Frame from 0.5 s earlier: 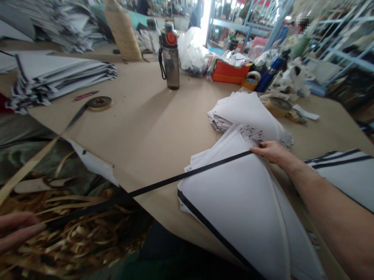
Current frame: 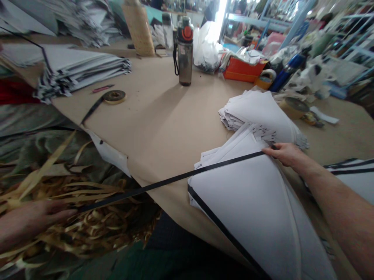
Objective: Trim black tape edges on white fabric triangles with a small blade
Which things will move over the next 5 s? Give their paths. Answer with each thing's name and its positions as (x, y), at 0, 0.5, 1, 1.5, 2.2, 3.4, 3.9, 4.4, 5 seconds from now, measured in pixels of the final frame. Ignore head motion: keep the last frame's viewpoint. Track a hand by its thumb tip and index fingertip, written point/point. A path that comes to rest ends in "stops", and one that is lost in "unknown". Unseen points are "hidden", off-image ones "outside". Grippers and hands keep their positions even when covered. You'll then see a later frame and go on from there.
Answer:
small blade with yellow handle: (271, 145) (240, 142) (200, 179) (202, 182) (200, 184) (299, 186) (297, 201) (294, 219) outside
black tape strip: (167, 182) (178, 177) (188, 174) (188, 173) (193, 171) hidden (246, 188) (275, 230) (289, 257)
white fabric triangle: (251, 208) (251, 208) (251, 208) (251, 208) (251, 208) (241, 197) outside outside outside
right hand: (260, 150)/(268, 152) (243, 147)/(242, 155) (196, 175)/(201, 181) (199, 176)/(196, 165) (200, 176)/(195, 164) (290, 194)/(290, 196) outside (285, 231)/(276, 226) outside

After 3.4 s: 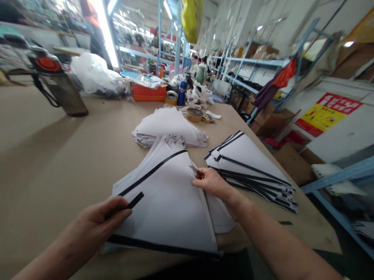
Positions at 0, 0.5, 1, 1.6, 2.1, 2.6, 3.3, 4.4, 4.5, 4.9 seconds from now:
small blade with yellow handle: (198, 173) (196, 185) (195, 200) (244, 219) (241, 222) (241, 225) (242, 228) (222, 227) stops
black tape strip: hidden (151, 200) (184, 218) (204, 230) (205, 232) (204, 231) (204, 232) (134, 241) (132, 243) (127, 239)
white fabric triangle: (169, 206) (259, 150) (248, 149) stops
right hand: (194, 182)/(196, 182) (271, 126)/(270, 130) (189, 214)/(187, 213) (237, 227)/(237, 227) (238, 227)/(236, 229) (236, 227)/(233, 228) (232, 231)/(230, 230) (214, 230)/(215, 226) stops

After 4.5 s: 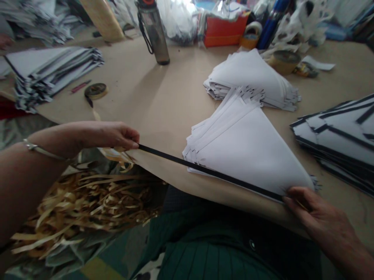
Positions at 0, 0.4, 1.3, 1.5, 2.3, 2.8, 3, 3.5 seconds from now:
small blade with yellow handle: (299, 202) (299, 202) (202, 182) (218, 174) (203, 180) (205, 177) (256, 157) (265, 136)
black tape strip: (207, 171) (202, 167) (164, 152) (163, 152) (191, 163) (194, 165) (206, 162) (236, 149)
left hand: (136, 145)/(131, 151) (121, 137)/(116, 138) (123, 133)/(114, 135) (130, 124)/(125, 122) (187, 164)/(184, 166) (194, 171)/(190, 177) (204, 167)/(198, 172) (238, 154)/(229, 157)
right hand: (285, 200)/(286, 197) (284, 199)/(286, 197) (209, 181)/(198, 168) (209, 175)/(202, 165) (201, 172)/(204, 178) (202, 174)/(201, 179) (250, 150)/(246, 159) (247, 141)/(242, 143)

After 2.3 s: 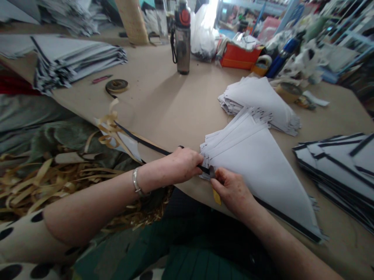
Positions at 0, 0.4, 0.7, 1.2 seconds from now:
small blade with yellow handle: (215, 187) (217, 184) (272, 172) (280, 153)
black tape strip: (204, 169) (213, 171) (227, 170) (255, 161)
left hand: (200, 169)/(197, 171) (213, 177)/(208, 182) (226, 174)/(219, 178) (257, 166)/(248, 168)
right hand: (214, 179)/(216, 185) (215, 181)/(213, 185) (268, 164)/(262, 172) (266, 156)/(257, 157)

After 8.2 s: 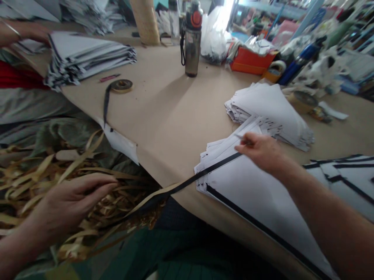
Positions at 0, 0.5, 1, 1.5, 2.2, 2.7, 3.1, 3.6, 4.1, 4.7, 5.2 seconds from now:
small blade with yellow handle: (241, 139) (221, 159) (213, 178) (278, 168) (288, 170) outside (311, 203) (306, 210) outside (333, 269) (328, 257)
black tape strip: (190, 180) (205, 171) (202, 172) (214, 173) (214, 174) (214, 170) (265, 205) (272, 222) (281, 231) (269, 226) (268, 225)
white fabric triangle: (269, 198) (269, 198) (269, 198) (269, 198) (248, 182) outside outside stops
left hand: (129, 183)/(132, 182) (202, 180)/(198, 177) (198, 179)/(194, 181) (214, 176)/(209, 181) (214, 176)/(208, 179) (221, 177)/(212, 175) (274, 218)/(260, 217) (313, 241)/(287, 225) (251, 214)/(240, 216) (243, 211)/(232, 213) (242, 211)/(229, 212)
right hand: (238, 146)/(244, 146) (222, 162)/(222, 170) (214, 176)/(214, 179) (276, 164)/(269, 165) (289, 175)/(287, 176) outside (306, 213)/(287, 197) (292, 218)/(288, 221) (346, 270)/(340, 269) (320, 260)/(314, 261) (328, 272)/(312, 256)

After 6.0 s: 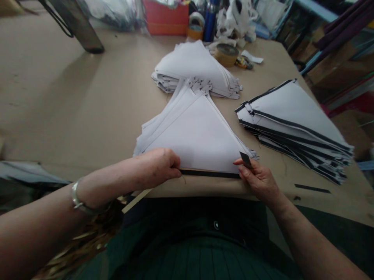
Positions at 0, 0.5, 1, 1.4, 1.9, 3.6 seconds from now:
small blade with yellow handle: (247, 162) (250, 162) (249, 162) (216, 171) (169, 184) (155, 182)
black tape strip: (209, 173) (174, 172) (165, 171) (155, 170) (120, 164) (134, 170)
left hand: (178, 174)/(174, 179) (83, 167)/(80, 174) (59, 157)/(52, 163) (67, 157)/(58, 163) (57, 154)/(52, 159) (118, 174)/(127, 170)
right hand: (240, 168)/(234, 165) (240, 171)/(237, 166) (240, 171)/(239, 166) (219, 177)/(211, 171) (179, 175)/(168, 174) (148, 177)/(154, 180)

